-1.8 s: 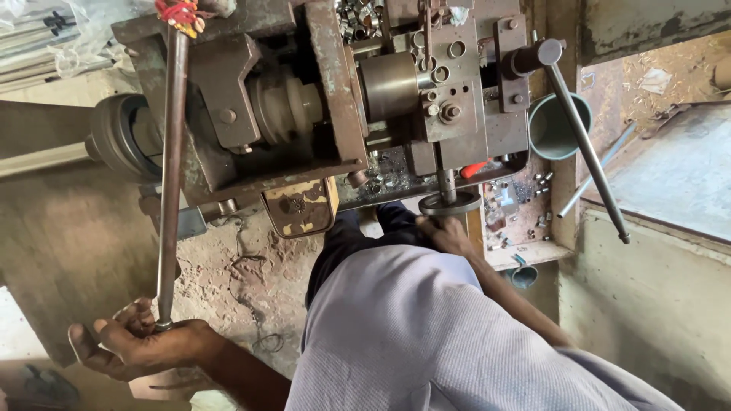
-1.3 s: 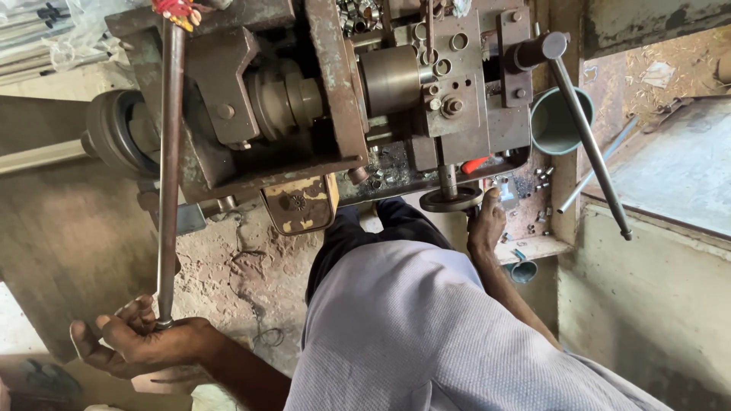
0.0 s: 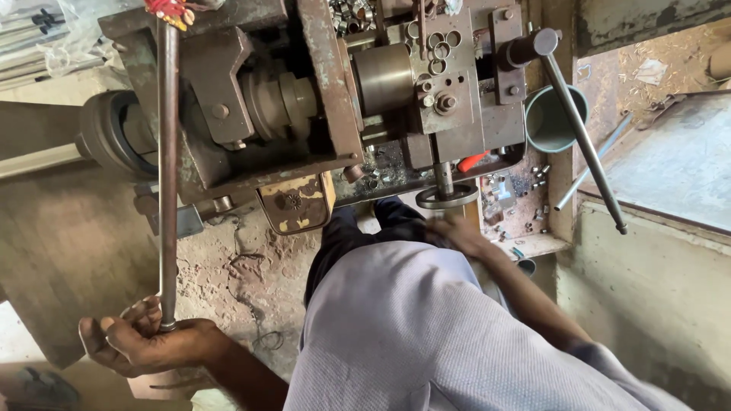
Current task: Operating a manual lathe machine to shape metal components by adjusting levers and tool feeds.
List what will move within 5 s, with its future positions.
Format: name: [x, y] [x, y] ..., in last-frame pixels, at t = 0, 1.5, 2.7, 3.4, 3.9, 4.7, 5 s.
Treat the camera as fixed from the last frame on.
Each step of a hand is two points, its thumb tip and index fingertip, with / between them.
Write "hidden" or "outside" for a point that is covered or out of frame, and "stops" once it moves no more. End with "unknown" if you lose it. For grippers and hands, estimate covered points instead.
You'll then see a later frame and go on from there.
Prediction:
left hand: [104, 325]/[86, 312] [91, 324]/[71, 315] [105, 322]/[87, 308] [95, 327]/[71, 320] [99, 323]/[76, 316] [96, 327]/[75, 318] [103, 323]/[82, 313]
right hand: [434, 222]/[429, 227] [495, 184]/[471, 212] [417, 218]/[428, 221] [453, 206]/[462, 207] [490, 187]/[462, 211] [499, 184]/[468, 203] [417, 208]/[423, 213]

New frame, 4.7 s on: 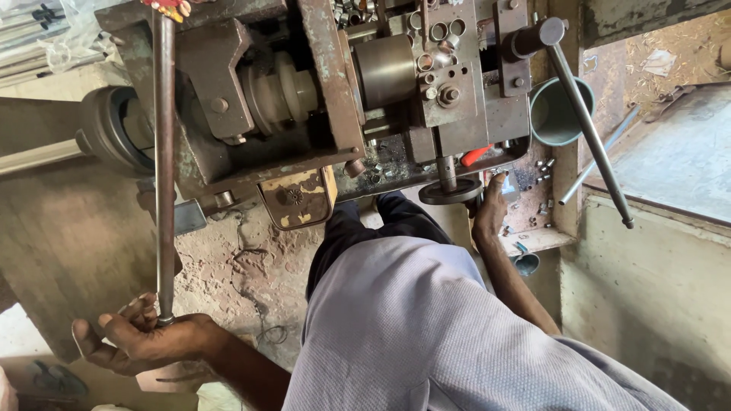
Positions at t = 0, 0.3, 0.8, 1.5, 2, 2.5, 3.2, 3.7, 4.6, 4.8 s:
left hand: [100, 321]/[80, 313] [106, 317]/[86, 308] [113, 318]/[94, 304] [98, 318]/[78, 311] [105, 318]/[84, 310] [103, 320]/[85, 310] [106, 315]/[91, 302] [109, 317]/[115, 305] [102, 321]/[84, 309] [103, 323]/[83, 311]
right hand: [506, 177]/[473, 197] [421, 202]/[428, 207] [429, 214]/[426, 208] [439, 191]/[433, 193] [500, 174]/[476, 197] [493, 180]/[472, 209] [419, 209]/[427, 213] [426, 209]/[424, 203] [500, 179]/[475, 204] [498, 177]/[473, 203]

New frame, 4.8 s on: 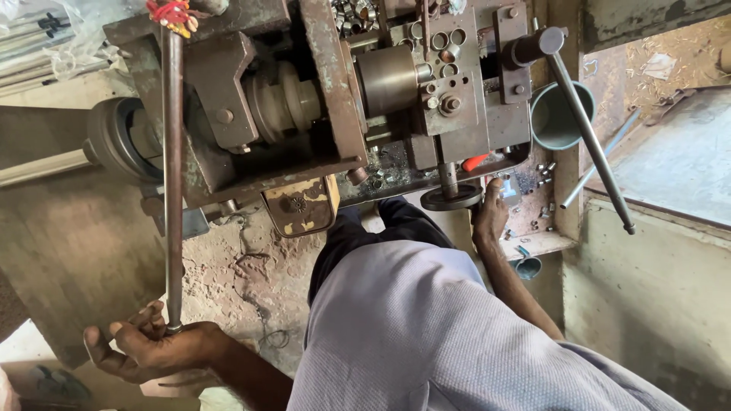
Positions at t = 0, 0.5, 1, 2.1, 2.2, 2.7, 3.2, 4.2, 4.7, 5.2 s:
long steel lever with red thread: [174, 178] [176, 178] [174, 176] [166, 176] [169, 176] [172, 179] [170, 178] [189, 178] [188, 178] [168, 178]
left hand: [111, 332]/[91, 320] [113, 332]/[95, 319] [112, 327]/[94, 315] [101, 329]/[77, 323] [102, 331]/[82, 320] [111, 331]/[89, 321] [109, 331]/[91, 318] [159, 325]/[157, 310] [151, 321]/[137, 316] [107, 331]/[89, 320]
right hand: [500, 181]/[475, 207] [502, 180]/[478, 208] [443, 200]/[442, 209] [438, 210]/[434, 207] [430, 212]/[425, 220] [503, 187]/[482, 214] [497, 184]/[479, 213] [461, 206]/[459, 198] [429, 212]/[418, 202] [468, 214]/[461, 215]

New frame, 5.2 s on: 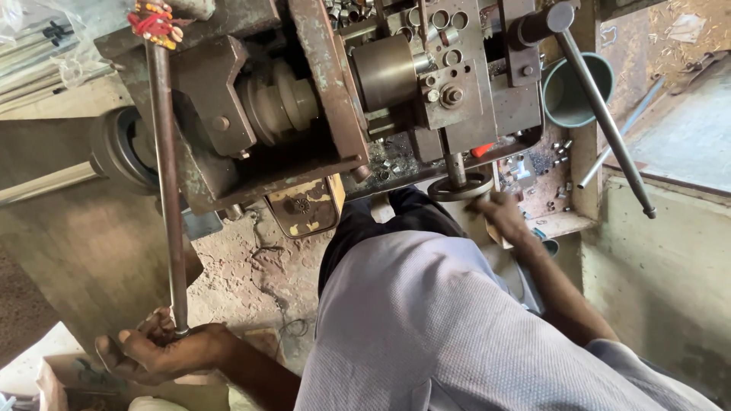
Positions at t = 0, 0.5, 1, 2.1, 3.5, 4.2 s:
left hand: [121, 339]/[104, 328] [125, 339]/[108, 331] [125, 335]/[106, 327] [130, 343]/[123, 323] [129, 339]/[127, 320] [124, 340]/[108, 328]
right hand: [477, 205]/[470, 206] [486, 184]/[473, 202] [511, 174]/[483, 204] [478, 192]/[470, 195] [499, 175]/[477, 193] [510, 172]/[489, 205]

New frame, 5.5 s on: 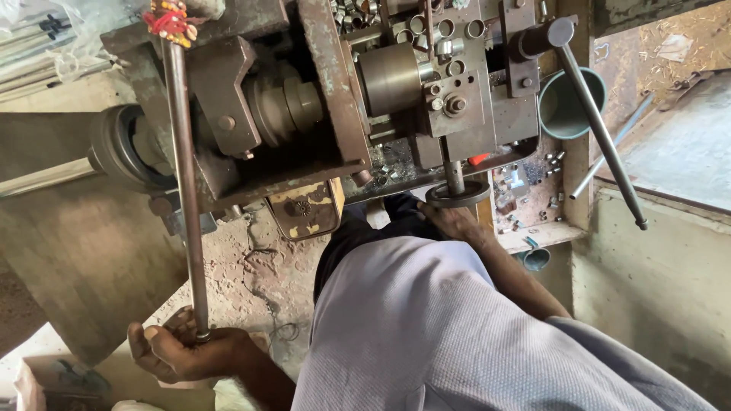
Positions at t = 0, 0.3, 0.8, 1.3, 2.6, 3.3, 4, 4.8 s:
long steel lever with red thread: [188, 188] [173, 184] stops
left hand: [147, 333]/[140, 316] [143, 332]/[121, 324] [126, 342]/[121, 325] [128, 336]/[115, 323] [126, 340]/[114, 323] [112, 340]/[97, 328] [124, 336]/[105, 326] [126, 341]/[116, 321]
right hand: [426, 213]/[420, 205] [424, 201]/[430, 208] [431, 211]/[434, 206] [510, 179]/[484, 209] [460, 216]/[456, 218] [468, 210]/[463, 208] [504, 178]/[479, 207] [460, 191]/[460, 219]

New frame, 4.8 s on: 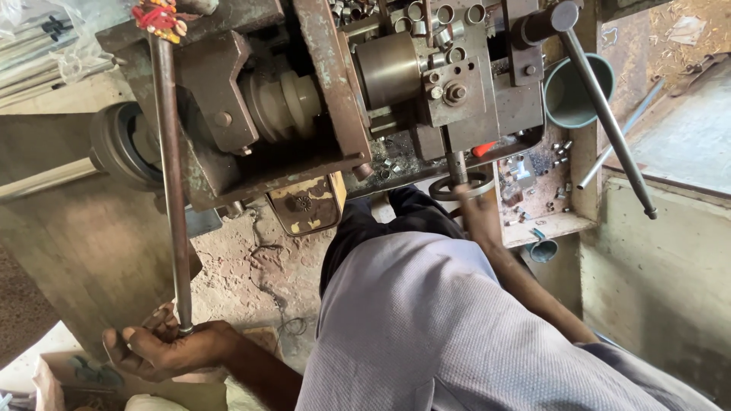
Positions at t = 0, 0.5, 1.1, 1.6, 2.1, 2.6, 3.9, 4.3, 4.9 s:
left hand: [127, 340]/[118, 321] [127, 336]/[118, 317] [119, 338]/[97, 331] [123, 336]/[101, 330] [125, 337]/[112, 326] [135, 340]/[126, 323] [124, 338]/[106, 325] stops
right hand: [462, 186]/[463, 214] [451, 207]/[449, 213] [451, 210]/[448, 213] [477, 187]/[466, 209] [519, 174]/[494, 198] [480, 185]/[467, 212] [473, 193]/[473, 188] [494, 180]/[477, 202] [518, 172]/[491, 201]

